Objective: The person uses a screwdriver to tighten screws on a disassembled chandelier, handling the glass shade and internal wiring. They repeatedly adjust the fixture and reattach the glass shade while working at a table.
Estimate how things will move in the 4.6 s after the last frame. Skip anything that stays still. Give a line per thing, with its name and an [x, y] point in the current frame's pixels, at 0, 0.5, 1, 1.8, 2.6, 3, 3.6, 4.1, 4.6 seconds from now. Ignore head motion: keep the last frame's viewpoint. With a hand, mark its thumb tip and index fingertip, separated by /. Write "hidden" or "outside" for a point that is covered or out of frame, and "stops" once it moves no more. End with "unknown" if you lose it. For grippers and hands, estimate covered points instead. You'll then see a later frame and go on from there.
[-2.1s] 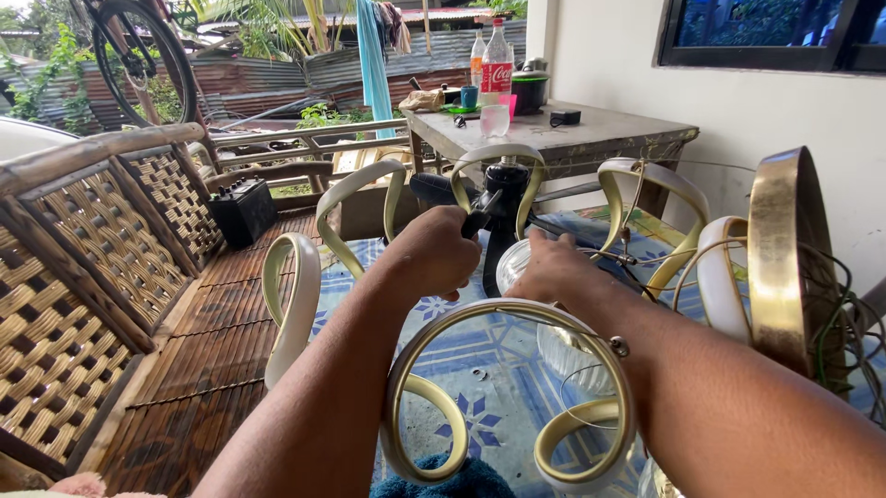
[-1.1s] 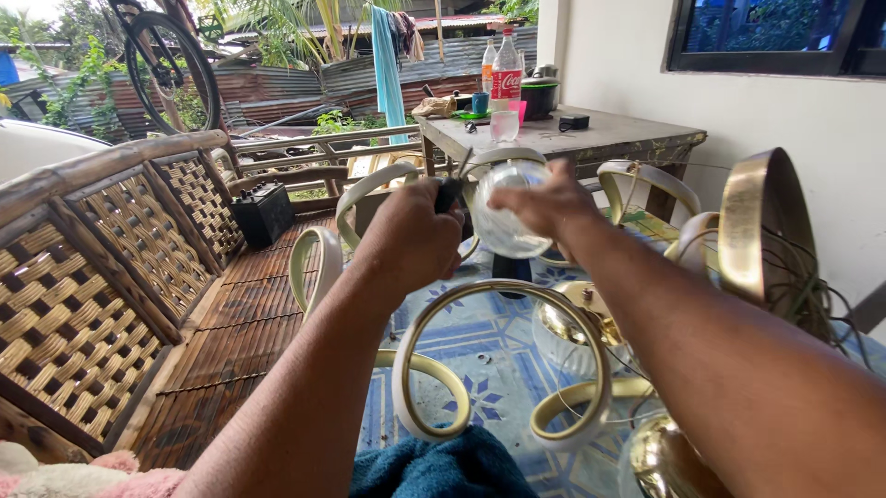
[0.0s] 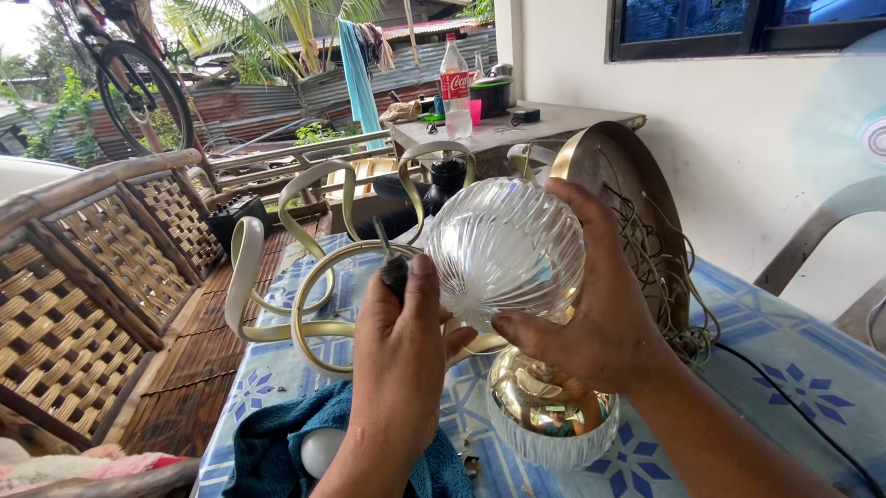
black-handled screwdriver: [393, 270] [444, 335] [506, 310] [540, 323] [485, 314] [479, 321] [472, 289] [482, 307] [473, 343]
ribbed glass globe shade with gold cap: [505, 256] [514, 243] [563, 215] [582, 211] [574, 307] [600, 368] [553, 470] [539, 474] [536, 464]
ribbed glass globe shade with gold cap: [552, 408] [552, 408] [552, 408] [583, 390] [542, 410] [526, 420] [516, 361] [522, 366] [491, 348]
round brass chandelier canopy with wires: [626, 221] [626, 221] [626, 221] [626, 221] [623, 200] [614, 223] [608, 285] [591, 284] [591, 284]
left hand: [424, 262]/[438, 280] [512, 329]/[480, 335] [565, 334]/[519, 325] [543, 339]/[537, 336] [524, 330]/[518, 331] [511, 326]/[508, 338] [508, 310]/[501, 325] [516, 325]/[506, 335] [500, 356]/[475, 367]
right hand: [503, 325]/[548, 182] [516, 308]/[560, 181] [559, 279]/[614, 153] [585, 274]/[639, 140] [590, 381]/[598, 251] [616, 451]/[635, 298] outside/[563, 456] outside/[537, 491] outside/[536, 435]

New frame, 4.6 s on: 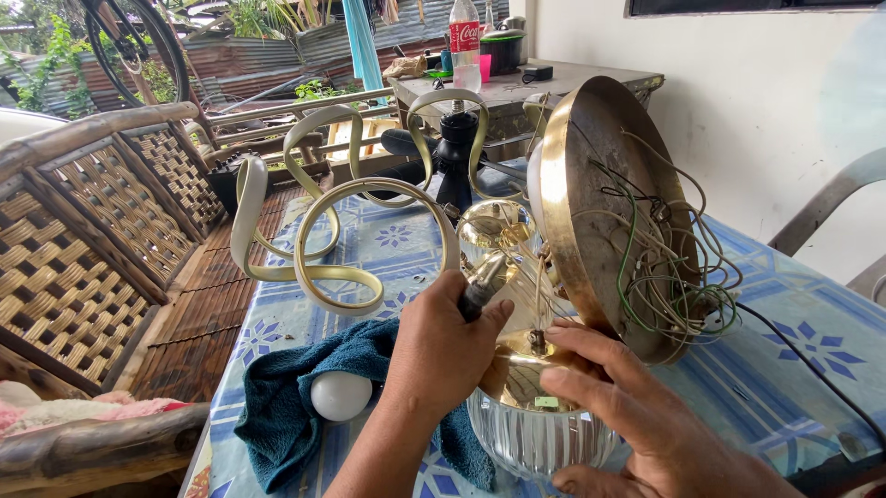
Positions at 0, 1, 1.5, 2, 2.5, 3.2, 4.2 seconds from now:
black-handled screwdriver: [478, 290] [477, 317] [477, 311] [466, 298] [468, 296] [470, 308] [495, 317]
ribbed glass globe shade with gold cap: [540, 408] [563, 385] [550, 376] [551, 375] [553, 377] [550, 361] [558, 361]
left hand: [506, 303]/[479, 315] [476, 330]/[467, 314] [462, 322]/[468, 306] [453, 314]/[453, 302] [451, 310]/[444, 302] [465, 311]/[448, 301] [491, 324]/[477, 311]
right hand: [557, 483]/[542, 379] [580, 454]/[581, 340] [545, 372]/[560, 318] [549, 357]/[557, 329] [548, 347]/[563, 283] [527, 382]/[556, 300] [569, 344]/[563, 300]

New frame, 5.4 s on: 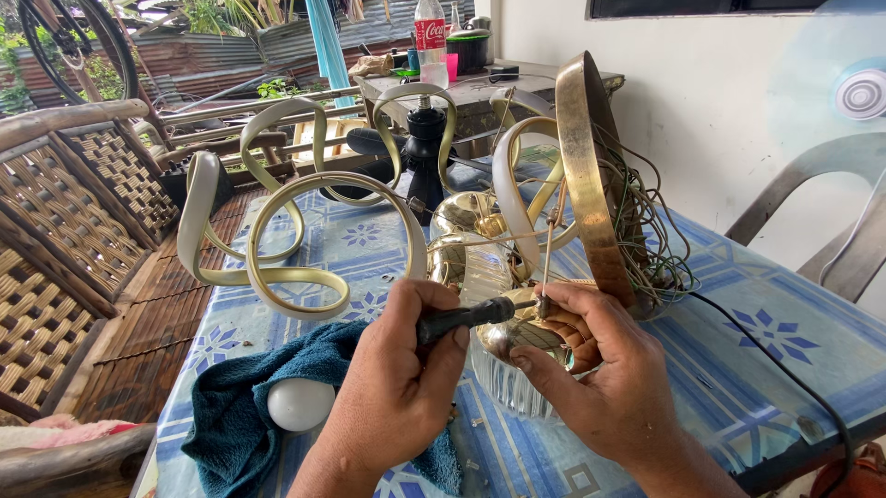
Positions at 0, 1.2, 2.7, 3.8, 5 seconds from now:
left hand: [464, 331]/[451, 307] [465, 323]/[449, 325] [463, 322]/[445, 333] [450, 318]/[452, 310] [455, 324]/[458, 291]

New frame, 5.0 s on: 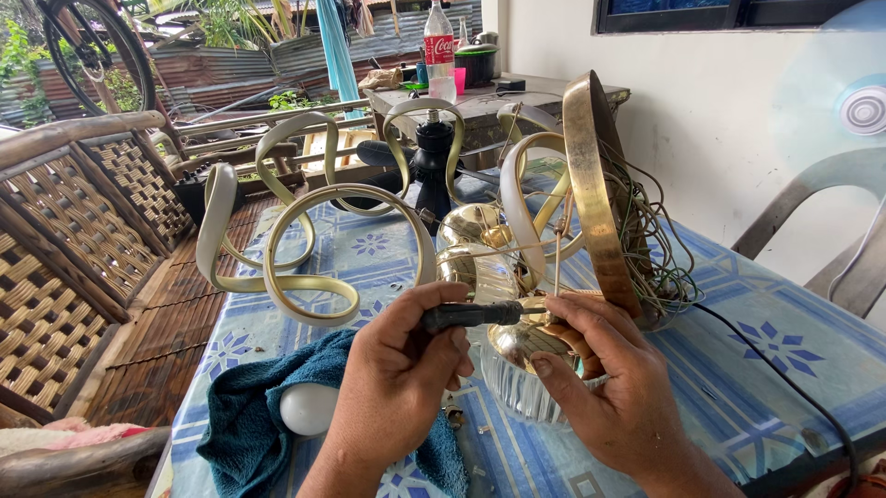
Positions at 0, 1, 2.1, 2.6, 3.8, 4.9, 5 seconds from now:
black-handled screwdriver: [482, 314] [487, 319] [486, 323] [459, 316] [438, 345] [518, 296] [518, 296]
left hand: [465, 329]/[469, 297] [473, 324]/[466, 320] [466, 322]/[460, 332] [432, 296]/[437, 306] [444, 308]/[436, 328] [527, 302]/[515, 306] [527, 304]/[515, 306]
right hand: [542, 354]/[554, 301] [547, 356]/[560, 305] [540, 357]/[559, 302] [536, 351]/[547, 295] [528, 306]/[530, 300] [575, 316]/[577, 278] [576, 316]/[576, 280]

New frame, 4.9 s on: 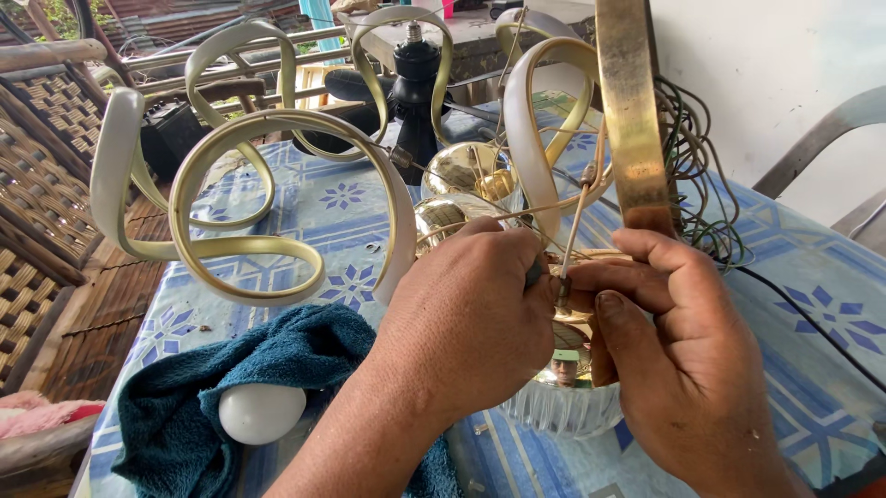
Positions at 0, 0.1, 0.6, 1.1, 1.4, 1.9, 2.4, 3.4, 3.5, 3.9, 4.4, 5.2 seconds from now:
black-handled screwdriver: [534, 273] [534, 273] [535, 265] [534, 272] [537, 274] [541, 287] [532, 290] [537, 293] [537, 293] [537, 294] [411, 254] [488, 296]
ribbed glass globe shade with gold cap: [565, 364] [565, 363] [567, 362] [574, 364] [578, 363] [584, 366] [577, 368] [582, 364] [582, 365] [583, 368] [556, 363] [550, 358]
left hand: [547, 282]/[529, 286] [547, 285]/[530, 286] [538, 288]/[525, 291] [554, 288]/[530, 293] [547, 287]/[528, 295] [549, 303]/[534, 298] [546, 298]/[535, 304] [549, 298]/[535, 307] [549, 300]/[532, 311] [553, 297]/[530, 308] [357, 158]/[380, 166] [489, 294]/[473, 294]
right hand: [615, 300]/[616, 245] [615, 299]/[614, 247] [618, 297]/[612, 252] [591, 304]/[585, 227] [572, 366]/[569, 207] [547, 398]/[606, 220] [545, 397]/[609, 226] [545, 383]/[642, 226] [544, 383]/[639, 227] [542, 387]/[635, 229] [551, 392]/[564, 290] [582, 321]/[573, 301]

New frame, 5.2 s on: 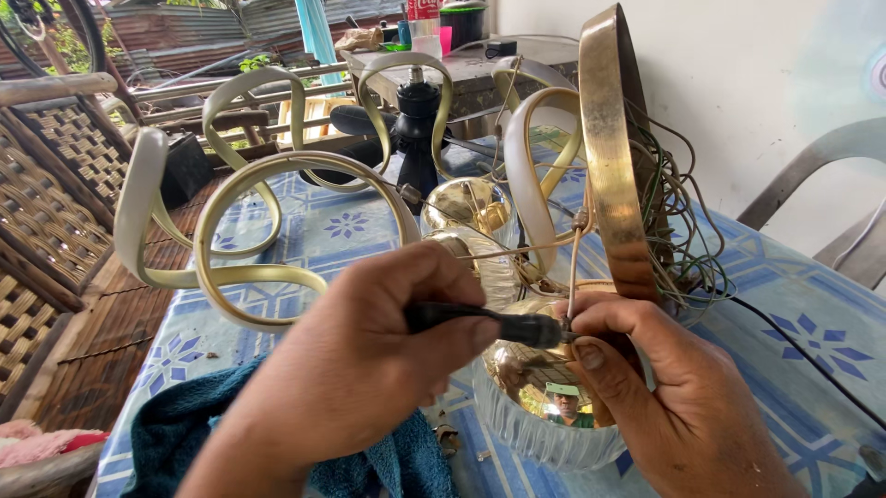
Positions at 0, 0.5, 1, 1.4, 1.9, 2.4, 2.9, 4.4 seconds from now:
black-handled screwdriver: [496, 325] [471, 309] [480, 311] [485, 314] [491, 314] [489, 308] [491, 304] [476, 304]
left hand: [497, 323]/[481, 323] [454, 314]/[445, 308] [460, 311]/[453, 303] [459, 305]/[445, 317] [471, 316]/[449, 320] [460, 293]/[437, 324] [468, 294]/[440, 312] [465, 240]/[450, 282]
right hand: [583, 350]/[575, 330] [597, 346]/[575, 317] [605, 348]/[582, 317] stops

